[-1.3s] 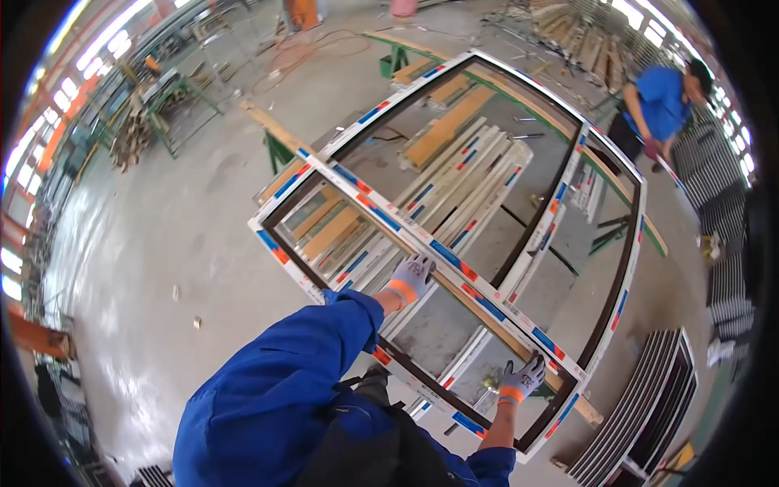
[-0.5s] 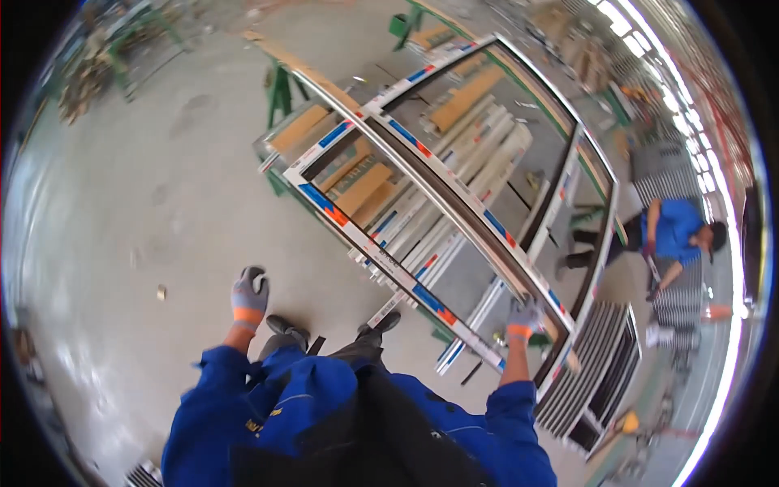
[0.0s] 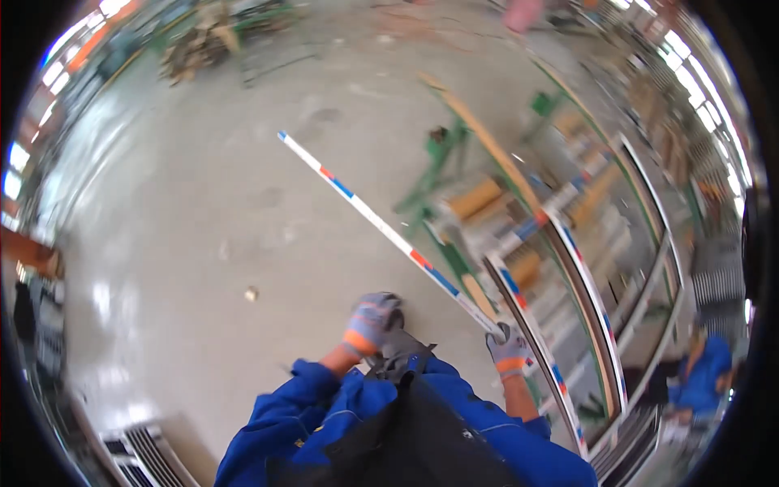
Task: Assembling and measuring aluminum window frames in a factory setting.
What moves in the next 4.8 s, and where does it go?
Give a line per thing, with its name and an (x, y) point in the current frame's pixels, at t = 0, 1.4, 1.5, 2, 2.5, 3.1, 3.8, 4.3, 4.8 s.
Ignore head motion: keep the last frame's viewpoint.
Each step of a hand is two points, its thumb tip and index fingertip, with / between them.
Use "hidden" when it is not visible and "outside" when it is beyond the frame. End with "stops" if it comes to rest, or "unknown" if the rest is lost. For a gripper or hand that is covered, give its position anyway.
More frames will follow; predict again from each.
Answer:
long white glazing strip with red and blue film: (396, 240) (177, 111) (179, 98) (183, 59) (194, 34) stops
left hand: (397, 316)/(398, 303) (215, 97)/(212, 106) (216, 83)/(212, 94) (209, 46)/(207, 54) (221, 20)/(215, 28) unknown
right hand: (488, 332)/(500, 322) (241, 91)/(252, 89) (240, 76)/(250, 75) (266, 22)/(271, 22) outside outside outside stops

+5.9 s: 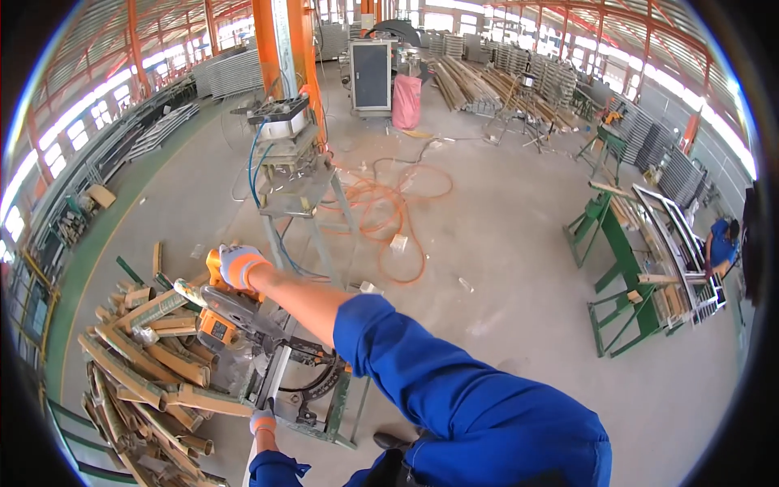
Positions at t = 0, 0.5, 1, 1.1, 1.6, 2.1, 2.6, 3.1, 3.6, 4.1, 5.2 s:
long white glazing strip with red and blue film: (257, 438) (374, 448) (528, 372) (564, 374) (625, 375) (663, 358) (685, 323) (687, 310) (686, 300) (682, 284) (681, 274)
orange miter saw head: (226, 302) (234, 288) (234, 288) (234, 288) hidden hidden hidden hidden hidden hidden hidden
left hand: (271, 402)/(262, 413) (358, 443)/(346, 441) (528, 380)/(520, 371) (567, 378)/(563, 367) (612, 354)/(615, 351) (644, 321)/(646, 315) (671, 294)/(673, 288) (676, 294)/(676, 287) (674, 295)/(672, 288) (666, 286)/(664, 271) (668, 278)/(668, 266)
right hand: (220, 265)/(229, 258) (477, 367)/(478, 365) (575, 416)/(570, 417) (590, 394)/(588, 391) (656, 434)/(648, 430) (682, 406)/(677, 406) (704, 364)/(700, 365) (707, 334)/(703, 336) (705, 303)/(702, 306) (695, 281)/(692, 284) (690, 268)/(686, 271)

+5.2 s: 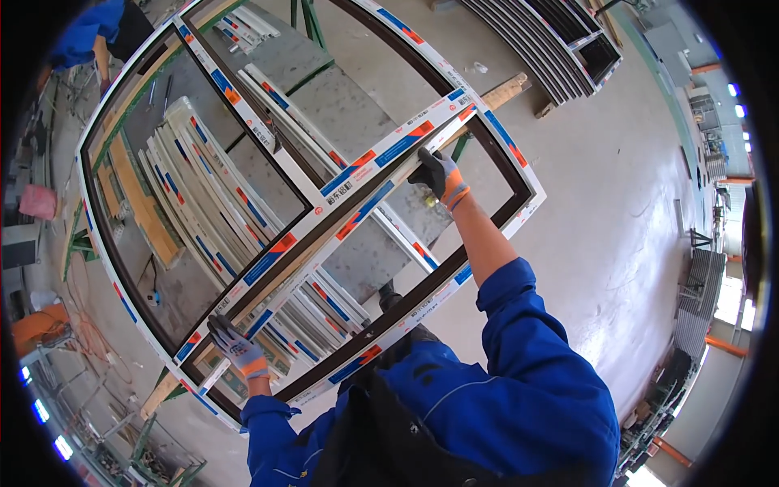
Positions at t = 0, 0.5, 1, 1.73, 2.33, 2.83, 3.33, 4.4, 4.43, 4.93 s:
long white glazing strip with red and blue film: (329, 247) (310, 257) (326, 238) (323, 243) (322, 242) (330, 241) (304, 250) (296, 220) stops
left hand: (240, 334)/(217, 313) (248, 340)/(211, 323) (275, 311)/(240, 296) (255, 319)/(225, 304) (244, 325)/(218, 305) (299, 284)/(262, 263) (286, 276)/(275, 267) (348, 407)/(344, 398) (355, 401)/(351, 391) (340, 333)/(319, 329)
right hand: (423, 148)/(413, 151) (410, 143)/(401, 147) (470, 114)/(450, 115) (433, 160)/(444, 140) (385, 197)/(369, 155) (386, 186)/(372, 154) (326, 257)/(290, 227) (398, 373)/(393, 363) (396, 366)/(394, 354) (391, 329)/(396, 320)

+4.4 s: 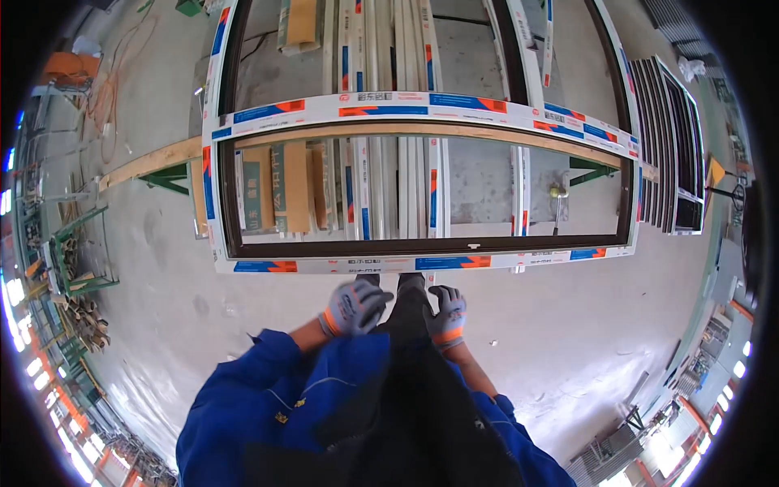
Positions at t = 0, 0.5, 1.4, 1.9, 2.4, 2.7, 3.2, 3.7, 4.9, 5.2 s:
long white glazing strip with red and blue film: hidden hidden (413, 151) (426, 166) (479, 312) (501, 306) (481, 257) (553, 246) (403, 268) (403, 268)
left hand: (376, 309)/(384, 294) (381, 242)/(365, 224) (381, 247)/(373, 239) (415, 318)/(420, 304) (403, 309)/(400, 281) (433, 305)/(424, 278) (455, 250)/(445, 229) (390, 267)/(383, 228) (289, 275)/(274, 269) (256, 239)/(246, 238)
right hand: (428, 305)/(437, 291) (422, 275)/(428, 272) (411, 245)/(425, 226) (461, 292)/(470, 300) (529, 328)/(543, 322) (591, 275)/(604, 264) (598, 254)/(605, 246) (556, 253)/(565, 233) (409, 248)/(408, 225) (419, 229)/(423, 221)

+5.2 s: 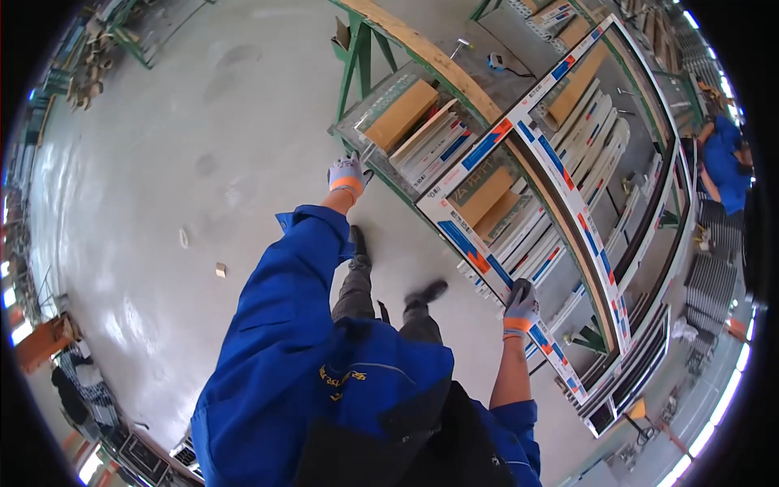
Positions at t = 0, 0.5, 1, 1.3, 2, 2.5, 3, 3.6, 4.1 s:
short white glazing strip with red and blue film: (369, 152) (342, 218) (482, 179) (472, 167) (472, 161) (470, 160) (481, 181) (496, 188) (445, 166)
short white glazing strip with blue film: hidden hidden hidden hidden hidden hidden (424, 142) (414, 136) (427, 168)
left hand: (366, 172)/(355, 161) (325, 250)/(323, 238) (434, 172)/(435, 160) (427, 173)/(430, 163) (424, 174)/(427, 168) (427, 170)/(428, 161) (411, 179)/(409, 160) (408, 173)/(400, 168) (398, 206)/(403, 187)
right hand: (520, 286)/(522, 283) (500, 276)/(514, 269) (476, 173)/(471, 183) (461, 160)/(458, 169) (461, 161)/(456, 170) (465, 162)/(454, 165) (491, 184)/(477, 180) (479, 192)/(479, 199) (427, 170)/(427, 172)

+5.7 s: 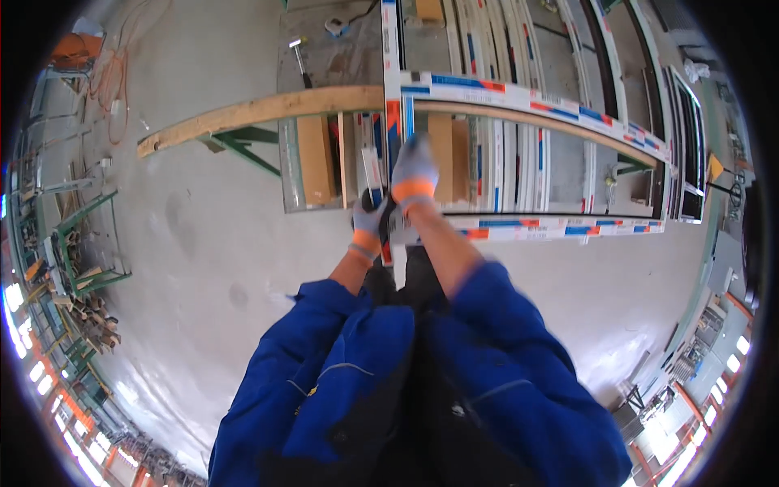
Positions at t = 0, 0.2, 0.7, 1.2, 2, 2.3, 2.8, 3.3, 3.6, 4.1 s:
short white glazing strip with red and blue film: (376, 201) (378, 200) (370, 110) (376, 110) (381, 110) (380, 102) (307, 132) (520, 273) (590, 283) (621, 202)
left hand: (392, 192)/(388, 184) (389, 195)/(385, 186) (405, 120)/(355, 91) (402, 121)/(366, 104) (407, 118)/(365, 97) (408, 114)/(362, 89) (326, 128)/(312, 124) (517, 289)/(525, 274) (591, 287)/(599, 268) (622, 210)/(614, 205)
right hand: (416, 155)/(426, 145) (405, 144)/(407, 145) (392, 148)/(393, 150) (376, 173)/(389, 168) (370, 170)/(405, 159) (373, 159)/(405, 150) (400, 185)/(424, 160) (518, 295)/(530, 280) (579, 301)/(580, 298) (622, 273)/(621, 267)

